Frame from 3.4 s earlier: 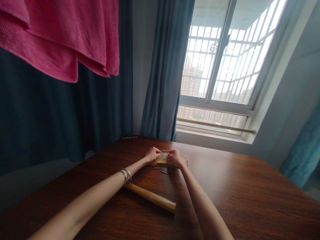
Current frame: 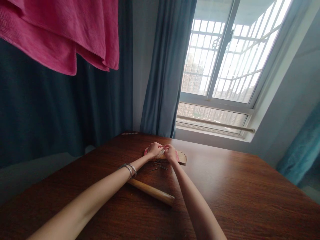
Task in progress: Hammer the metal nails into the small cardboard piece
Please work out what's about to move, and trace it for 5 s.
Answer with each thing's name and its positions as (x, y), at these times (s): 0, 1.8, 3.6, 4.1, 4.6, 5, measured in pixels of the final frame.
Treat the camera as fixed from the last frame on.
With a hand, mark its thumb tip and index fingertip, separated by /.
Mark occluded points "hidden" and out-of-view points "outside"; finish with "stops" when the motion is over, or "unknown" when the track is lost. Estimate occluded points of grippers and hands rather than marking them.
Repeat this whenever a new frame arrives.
left hand: (164, 148)/(163, 150) (184, 165)/(179, 167) unknown

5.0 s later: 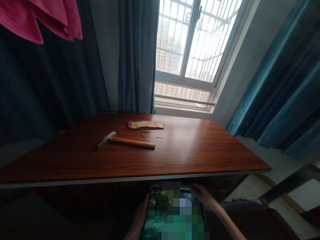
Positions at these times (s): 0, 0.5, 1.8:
right hand: (192, 190)/(189, 188) (198, 208)/(196, 183) (194, 184)/(192, 186)

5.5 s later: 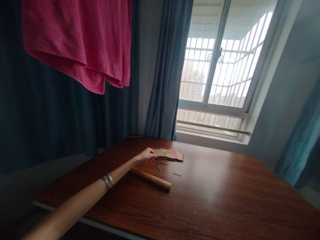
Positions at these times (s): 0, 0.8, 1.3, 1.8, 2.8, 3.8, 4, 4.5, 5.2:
small printed cardboard piece: (166, 155) (166, 155) (166, 155) (164, 153) (165, 153) (181, 152) (191, 161) (196, 174) (194, 174)
metal nail: (177, 175) (176, 173) (162, 163) hidden hidden hidden hidden hidden hidden

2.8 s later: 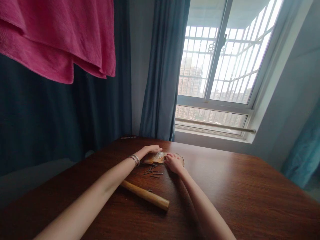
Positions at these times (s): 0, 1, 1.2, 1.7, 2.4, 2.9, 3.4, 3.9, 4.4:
small printed cardboard piece: (162, 158) (181, 158) (195, 169) (202, 187) (201, 189) (205, 192) stops
left hand: (162, 150)/(158, 153) (181, 149)/(178, 152) (193, 158)/(189, 162) (195, 173)/(195, 175) (188, 175)/(187, 176) (154, 160)/(156, 161) (154, 166)/(154, 168) stops
right hand: (166, 161)/(165, 158) (190, 148)/(188, 149) (199, 158)/(201, 163) (206, 173)/(203, 174) (206, 174)/(205, 176) (212, 171)/(208, 169) (204, 182)/(198, 179) (209, 179)/(204, 176) (209, 179)/(205, 178)

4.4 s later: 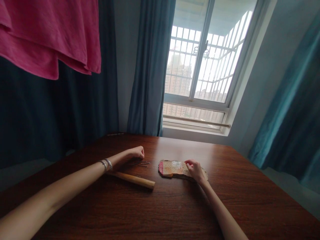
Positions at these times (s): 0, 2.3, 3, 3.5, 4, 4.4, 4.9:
wooden-handled hammer: (125, 177) hidden (170, 188) (196, 169) (196, 177) (191, 174) (190, 173)
metal nail: (142, 159) (173, 163) stops
left hand: (142, 157)/(142, 158) (175, 161)/(174, 161) (176, 162)/(175, 161) (175, 161)/(174, 161) stops

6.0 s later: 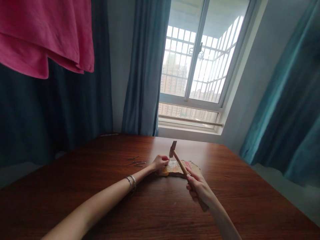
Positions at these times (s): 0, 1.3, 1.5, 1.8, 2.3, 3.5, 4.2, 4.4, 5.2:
wooden-handled hammer: (185, 171) (184, 170) (184, 171) (184, 171) (184, 171) (201, 166) (201, 168) stops
left hand: (170, 162)/(170, 163) (169, 162)/(170, 163) (169, 162)/(170, 163) (168, 162)/(170, 163) (169, 163)/(169, 163) (170, 165)/(170, 155) (167, 175)/(170, 155) stops
right hand: (187, 174)/(186, 167) (186, 173)/(185, 166) (187, 173)/(185, 167) (187, 174)/(186, 167) (187, 174)/(186, 167) (203, 173)/(204, 170) (204, 174)/(205, 172) (204, 174)/(205, 174) (182, 177)/(185, 163)

